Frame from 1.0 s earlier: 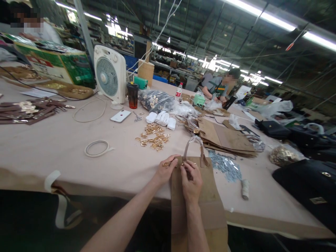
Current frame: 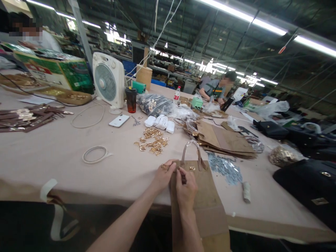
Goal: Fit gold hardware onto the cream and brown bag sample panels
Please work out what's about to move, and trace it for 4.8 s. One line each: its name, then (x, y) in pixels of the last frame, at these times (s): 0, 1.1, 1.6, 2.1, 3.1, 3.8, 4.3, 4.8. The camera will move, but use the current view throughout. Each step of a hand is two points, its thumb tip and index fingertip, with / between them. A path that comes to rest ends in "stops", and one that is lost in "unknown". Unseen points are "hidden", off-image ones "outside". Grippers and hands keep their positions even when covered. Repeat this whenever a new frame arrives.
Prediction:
brown and cream bag panel with handle: (198, 203) (198, 202) (195, 197) (204, 202) (195, 212) (194, 216) (194, 214) (194, 212)
small gold metal fitting: (178, 167) (177, 166) (174, 167) (176, 170) (180, 177) hidden hidden hidden
left hand: (176, 164)/(180, 162) (175, 164)/(176, 159) (174, 167)/(176, 167) (174, 169)/(176, 170) (177, 165)/(173, 157) (200, 169)/(201, 167) (204, 166)/(205, 169) (205, 168)/(204, 168)

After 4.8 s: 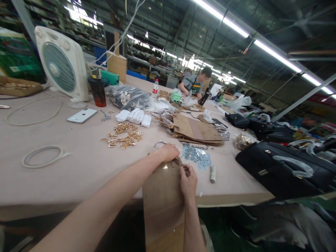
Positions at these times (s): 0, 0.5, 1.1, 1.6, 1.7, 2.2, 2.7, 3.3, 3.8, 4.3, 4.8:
brown and cream bag panel with handle: (164, 200) (165, 203) (165, 201) (165, 200) (165, 201) (165, 200) (164, 200) (164, 207) (194, 246) (180, 212) (165, 214)
small gold metal fitting: (182, 165) (180, 162) (180, 163) (179, 163) (179, 163) (177, 163) (175, 163) hidden hidden hidden hidden
left hand: (177, 158)/(175, 158) (183, 154)/(184, 151) (177, 171)/(169, 161) (177, 169)/(169, 161) (176, 170)/(170, 161) (176, 170)/(169, 161) (174, 169)/(170, 162) (175, 161)/(171, 163) (191, 169)/(186, 180) (165, 165)/(172, 168) (149, 174)/(149, 161)
right hand: (182, 167)/(182, 166) (180, 165)/(179, 163) (181, 164)/(180, 163) (179, 165)/(178, 163) (179, 165)/(178, 163) (179, 166)/(177, 165) (177, 165)/(175, 164) (187, 185)/(199, 175) outside/(209, 251) unknown

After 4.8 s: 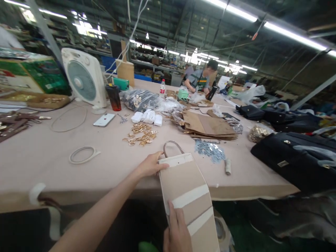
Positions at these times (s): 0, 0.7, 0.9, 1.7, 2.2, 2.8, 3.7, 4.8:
brown and cream bag panel with handle: (187, 200) (181, 199) (181, 196) (181, 194) (180, 195) (181, 193) (178, 192) (181, 191)
left hand: (169, 166)/(167, 155) (176, 168)/(177, 159) (179, 169)/(179, 157) (178, 164)/(177, 161) (174, 164)/(174, 162) (172, 163)/(173, 161) (173, 164)/(172, 158) (181, 166)/(183, 158)
right hand: (172, 229)/(170, 202) (183, 162)/(180, 157) (182, 160)/(180, 157) (182, 161)/(180, 156) (180, 160)/(178, 156) (178, 160)/(176, 156) (178, 161)/(177, 152) (187, 151)/(183, 154)

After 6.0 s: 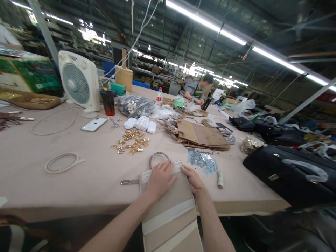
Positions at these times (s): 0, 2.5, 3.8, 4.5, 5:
brown and cream bag panel with handle: (169, 211) (183, 200) (179, 197) (177, 194) (177, 195)
small gold metal fitting: hidden hidden (157, 166) (160, 173) (160, 169)
left hand: (174, 177)/(175, 164) (167, 179)/(167, 170) (153, 162)/(153, 156) (152, 160)/(157, 163) (152, 160)/(158, 160)
right hand: (182, 167)/(177, 166) (153, 184)/(147, 170) (158, 166)/(161, 163) (163, 166)/(165, 164) (163, 168)/(164, 160)

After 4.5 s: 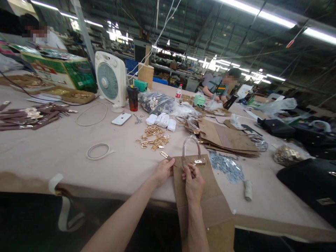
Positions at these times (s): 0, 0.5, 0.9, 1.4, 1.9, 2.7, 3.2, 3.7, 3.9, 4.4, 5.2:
brown and cream bag panel with handle: (202, 200) (202, 200) (202, 200) (201, 199) (201, 200) (207, 205) (232, 224) outside outside (205, 221) (206, 215)
small gold metal fitting: (183, 174) (183, 169) (182, 168) (180, 164) (178, 161) (181, 166) hidden hidden hidden hidden hidden
left hand: (177, 159)/(180, 163) (177, 159)/(181, 160) (177, 160)/(180, 158) (178, 161)/(182, 159) (178, 161)/(181, 160) (179, 163)/(181, 159) (184, 169)/(186, 166) (227, 216)/(226, 195) (218, 217)/(218, 196) (186, 174)/(181, 162) (199, 182)/(199, 172)
right hand: (187, 167)/(188, 165) (187, 169)/(187, 161) (186, 170)/(184, 163) (183, 167)/(183, 163) (181, 167)/(178, 163) (177, 180)/(180, 166) (210, 207)/(209, 185) outside/(291, 236) (295, 243)/(274, 213) (222, 186)/(220, 173) (219, 185)/(213, 178)

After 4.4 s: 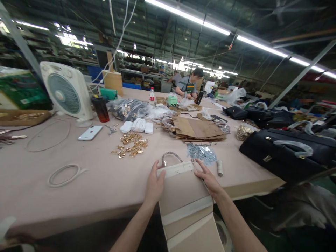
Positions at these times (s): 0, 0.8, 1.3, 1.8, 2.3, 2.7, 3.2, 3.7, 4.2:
brown and cream bag panel with handle: (186, 206) (187, 201) (187, 195) (184, 197) (182, 201) (181, 202) (180, 202) (184, 197) (185, 199)
silver metal backing plate: hidden hidden hidden hidden (181, 164) (175, 169) (173, 171) (177, 169) (176, 169)
left hand: (164, 170)/(159, 161) (178, 174)/(178, 166) (177, 173)/(177, 165) (178, 175)/(176, 165) (180, 178)/(176, 166) (180, 178)/(177, 166) (179, 176)/(175, 165) stops
right hand: (196, 171)/(195, 161) (194, 171)/(189, 167) (206, 156)/(205, 155) (202, 154)/(202, 155) (183, 165)/(182, 166) (176, 166)/(175, 169) (176, 168)/(174, 168) (195, 158)/(194, 155) (206, 165)/(206, 165)

